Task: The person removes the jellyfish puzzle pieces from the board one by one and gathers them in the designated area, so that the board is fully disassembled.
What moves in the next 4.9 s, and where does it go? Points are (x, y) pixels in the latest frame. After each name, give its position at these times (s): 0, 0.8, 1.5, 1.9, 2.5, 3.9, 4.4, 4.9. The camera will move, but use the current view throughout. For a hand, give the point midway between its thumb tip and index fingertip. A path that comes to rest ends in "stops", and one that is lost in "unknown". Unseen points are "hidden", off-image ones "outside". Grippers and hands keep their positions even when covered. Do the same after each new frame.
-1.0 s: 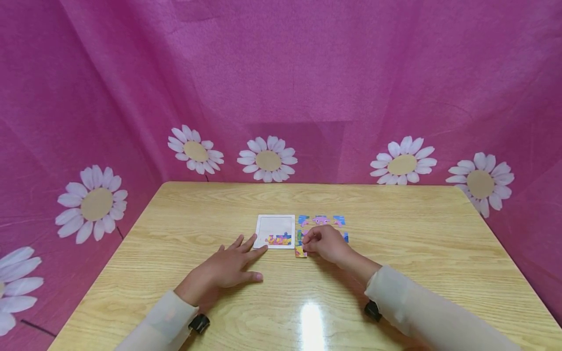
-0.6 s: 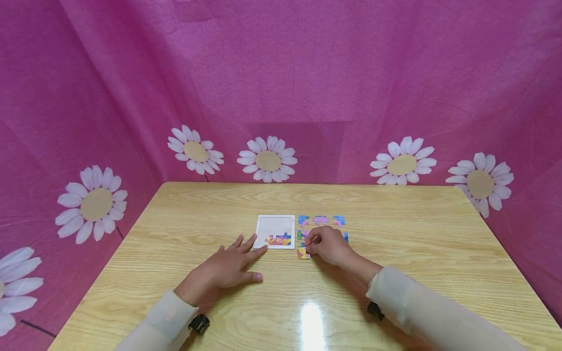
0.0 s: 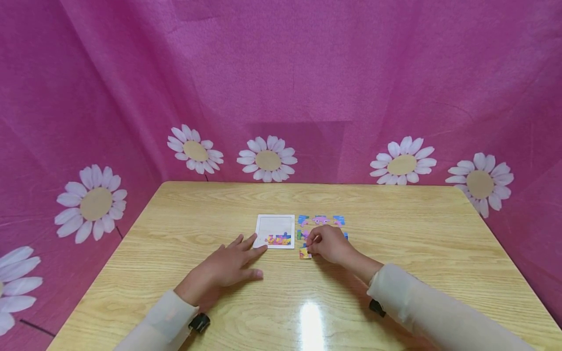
pink and orange edge puzzle piece: (274, 240) (274, 240) (274, 240) (274, 239) (274, 239) (296, 242) (311, 245) (324, 251)
right hand: (311, 245) (296, 235) (283, 236) (283, 237) (283, 235) (303, 234) (319, 239) (332, 246)

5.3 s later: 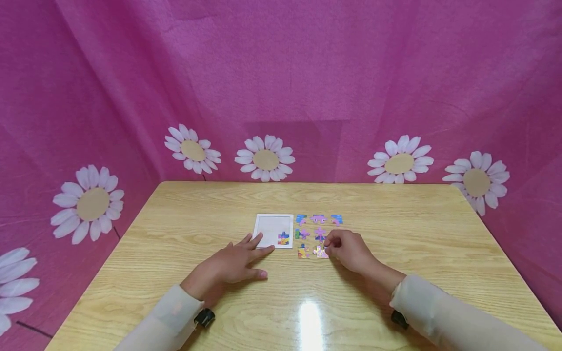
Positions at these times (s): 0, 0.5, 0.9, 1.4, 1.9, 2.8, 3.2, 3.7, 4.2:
blue, pink and yellow corner puzzle piece: (284, 239) (284, 239) (284, 239) (284, 239) (284, 239) (284, 237) (283, 236) (287, 237) (299, 240)
right hand: (328, 245) (327, 246) (324, 241) (308, 236) (292, 232) (288, 227) (286, 232) (289, 231) (299, 233)

